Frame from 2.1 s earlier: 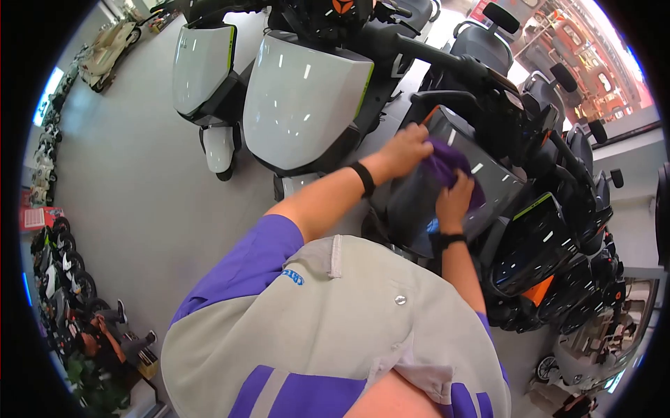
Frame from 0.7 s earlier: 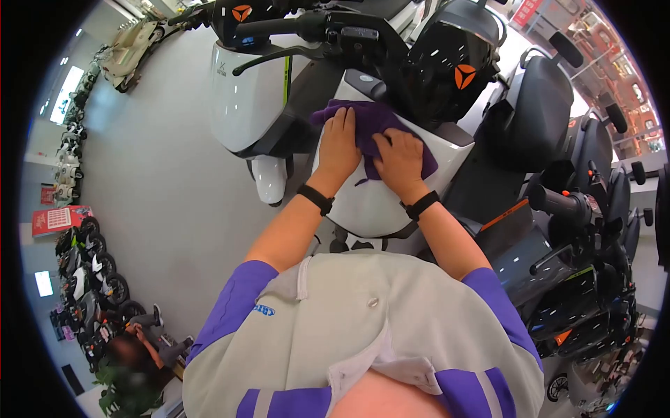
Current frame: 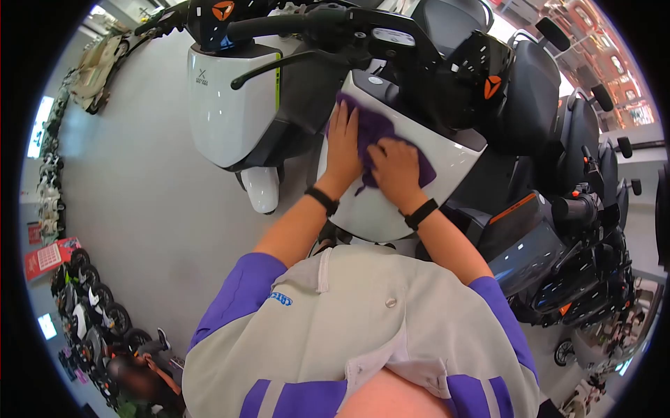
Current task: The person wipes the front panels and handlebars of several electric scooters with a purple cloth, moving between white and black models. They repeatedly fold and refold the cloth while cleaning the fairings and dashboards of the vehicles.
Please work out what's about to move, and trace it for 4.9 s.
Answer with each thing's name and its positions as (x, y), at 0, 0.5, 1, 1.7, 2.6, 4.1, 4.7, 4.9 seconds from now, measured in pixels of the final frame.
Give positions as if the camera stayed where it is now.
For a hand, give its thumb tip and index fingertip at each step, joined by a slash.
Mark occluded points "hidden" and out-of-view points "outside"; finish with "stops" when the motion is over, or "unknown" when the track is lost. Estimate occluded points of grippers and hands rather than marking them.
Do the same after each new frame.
purple cloth: (377, 136) (376, 110) (366, 117) (354, 112) (427, 179) (455, 175) (469, 159) (434, 177)
left hand: (364, 143)/(356, 111) (368, 96)/(380, 80) (354, 108)/(349, 78) (339, 104)/(338, 86) (414, 189)/(430, 177) (429, 188)/(439, 179) (447, 184)/(456, 178) (397, 208)/(404, 200)
right hand: (375, 169)/(369, 151) (368, 124)/(370, 104) (365, 145)/(362, 128) (349, 139)/(341, 123) (429, 203)/(432, 192) (475, 185)/(481, 167) (481, 170)/(485, 154) (439, 200)/(436, 189)

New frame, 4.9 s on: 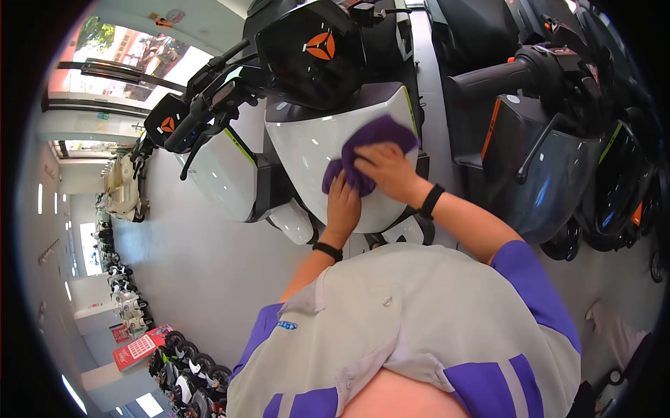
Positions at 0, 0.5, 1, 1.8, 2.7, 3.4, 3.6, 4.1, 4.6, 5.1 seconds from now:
purple cloth: (366, 149) (377, 114) (368, 140) (317, 201) (330, 206) (293, 204) (293, 167) (254, 158) (294, 186) (304, 85)
left hand: (356, 194)/(358, 184) (377, 146)/(377, 122) (359, 171)/(362, 161) (306, 215)/(310, 209) (317, 213)/(325, 206) (288, 207)/(289, 196) (280, 183)/(278, 175) (262, 177)/(257, 163) (288, 197)/(293, 182) (290, 121)/(291, 106)
right hand: (374, 169)/(360, 161) (398, 110)/(398, 94) (391, 139)/(388, 123) (315, 210)/(309, 197) (341, 217)/(334, 206) (307, 217)/(302, 201) (310, 179)/(300, 162) (255, 177)/(245, 164) (298, 196)/(292, 179) (330, 82)/(330, 68)

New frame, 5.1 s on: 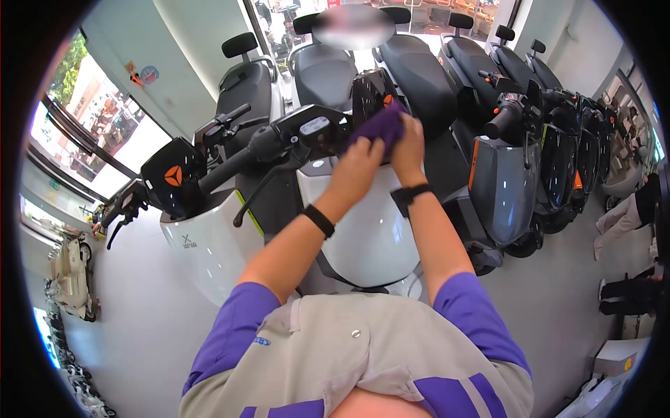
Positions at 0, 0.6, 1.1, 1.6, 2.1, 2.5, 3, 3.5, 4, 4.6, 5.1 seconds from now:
purple cloth: (380, 129) (400, 148) (334, 181) (312, 190) (322, 145) (262, 158) (196, 185) (354, 200) (267, 221) (212, 280) (211, 262)
left hand: (370, 158)/(376, 143) (384, 175)/(390, 167) (307, 201)/(310, 188) (297, 220)/(295, 206) (317, 197)/(319, 182) (265, 219)/(263, 207) (206, 205)/(194, 189) (331, 227)/(338, 214) (256, 239)/(251, 223) (196, 286)/(195, 284) (205, 271)/(201, 258)
right hand: (393, 129)/(396, 117) (418, 146)/(416, 138) (338, 195)/(331, 185) (331, 180)/(327, 174) (336, 133)/(333, 122) (269, 168)/(262, 158) (218, 176)/(202, 172) (371, 206)/(363, 194) (284, 213)/(278, 210) (221, 282)/(210, 279) (228, 258)/(216, 252)

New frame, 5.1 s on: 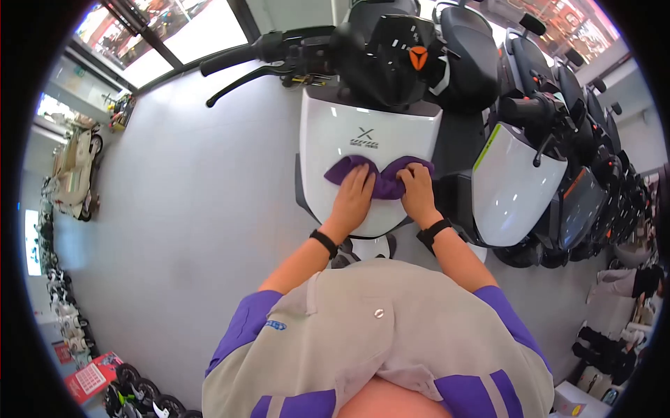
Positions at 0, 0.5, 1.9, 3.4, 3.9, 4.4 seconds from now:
purple cloth: (382, 178) (409, 127) (327, 98) (405, 84) (426, 118) (349, 151)
left hand: (363, 187)/(370, 169) (406, 161)/(402, 132) (308, 94)/(311, 85) (397, 85)/(403, 63) (407, 143)/(416, 130) (325, 159)/(324, 143)
right hand: (407, 180)/(398, 168) (433, 120)/(424, 103) (323, 113)/(320, 94) (407, 98)/(410, 76) (431, 117)/(430, 106) (369, 159)/(356, 146)

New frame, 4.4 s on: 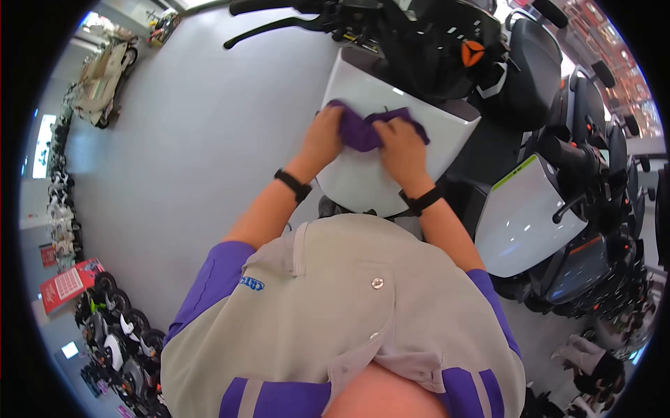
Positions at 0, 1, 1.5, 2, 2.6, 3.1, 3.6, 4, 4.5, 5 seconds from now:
purple cloth: (366, 129) (327, 86) (401, 207) (421, 203) (372, 204) (339, 91) (315, 96) (334, 7) outside outside
left hand: (339, 128)/(343, 111) (329, 101)/(329, 92) (378, 209)/(381, 198) (404, 214)/(408, 211) (350, 210)/(361, 204) (313, 116)/(318, 97) (294, 124)/(299, 103) (310, 45)/(310, 26) (292, 19)/(298, 3) (280, 7)/outside
right hand: (384, 142)/(375, 125) (322, 95)/(312, 87) (414, 201)/(406, 195) (429, 199)/(429, 194) (379, 205)/(392, 195) (347, 107)/(341, 85) (324, 102)/(326, 84) (367, 4)/outside outside outside

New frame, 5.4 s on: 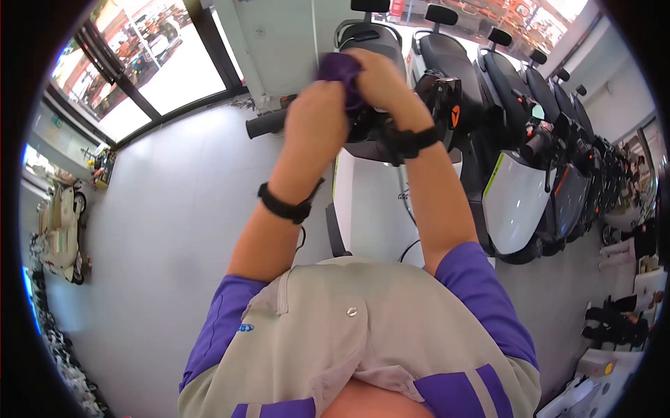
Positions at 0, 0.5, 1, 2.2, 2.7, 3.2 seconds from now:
purple cloth: (339, 77) (332, 105) (270, 125) (440, 180) (358, 198) (297, 208)
left hand: (330, 108)/(334, 95) (307, 126)/(313, 118) (248, 153)/(249, 134) (412, 198)/(420, 193) (336, 208)/(337, 194) (278, 221)/(280, 215)
right hand: (355, 70)/(353, 62) (343, 90)/(339, 83) (281, 125)/(270, 111) (451, 186)/(450, 171) (380, 215)/(375, 199) (308, 205)/(308, 194)

